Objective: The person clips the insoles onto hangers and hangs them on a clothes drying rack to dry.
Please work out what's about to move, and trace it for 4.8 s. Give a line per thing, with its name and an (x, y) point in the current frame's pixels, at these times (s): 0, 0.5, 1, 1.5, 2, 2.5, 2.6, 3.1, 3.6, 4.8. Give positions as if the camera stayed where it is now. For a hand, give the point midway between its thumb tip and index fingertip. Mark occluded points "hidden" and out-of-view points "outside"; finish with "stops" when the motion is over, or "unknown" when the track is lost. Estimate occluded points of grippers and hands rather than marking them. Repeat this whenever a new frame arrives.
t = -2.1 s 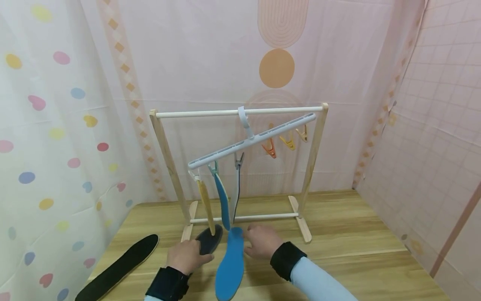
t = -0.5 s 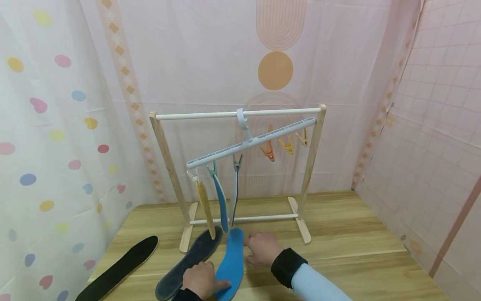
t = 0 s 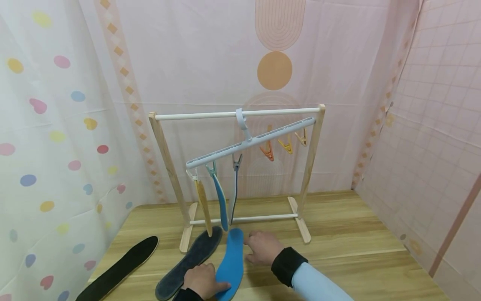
bright blue insole: (232, 264) (233, 264) (233, 264) (234, 263) (235, 263) (238, 264) (239, 264) (241, 268) (239, 262) (244, 244)
left hand: (210, 282) (210, 283) (211, 283) (211, 283) (212, 283) (213, 281) (213, 281) (215, 277) (216, 263) (230, 226)
right hand: (234, 249) (234, 250) (233, 250) (233, 248) (233, 248) (233, 247) (233, 247) (234, 246) (236, 241) (230, 229)

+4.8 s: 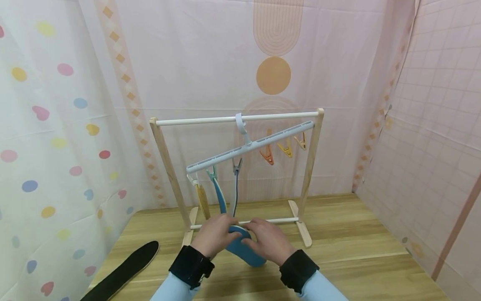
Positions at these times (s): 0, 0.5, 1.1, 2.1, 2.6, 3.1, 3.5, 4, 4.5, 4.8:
bright blue insole: (244, 247) (243, 247) (247, 245) (257, 238) (264, 233) (268, 231) (272, 229) (276, 226) (279, 222) (281, 219)
left hand: (230, 230) (232, 227) (235, 225) (233, 205) (234, 196) (238, 190) (242, 182) (243, 173) (249, 168) (252, 166)
right hand: (231, 232) (231, 230) (235, 232) (247, 227) (253, 222) (258, 219) (261, 217) (265, 214) (269, 210) (271, 208)

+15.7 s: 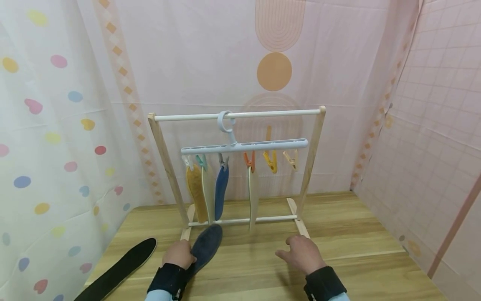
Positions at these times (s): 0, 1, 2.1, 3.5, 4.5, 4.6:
dark gray insole: (201, 255) (207, 258) (214, 231) (243, 220) (252, 221) (253, 222)
left hand: (183, 257) (187, 261) (200, 233) (231, 225) (241, 224) (241, 224)
right hand: (270, 248) (270, 246) (270, 238) (270, 199) (265, 176) (265, 175)

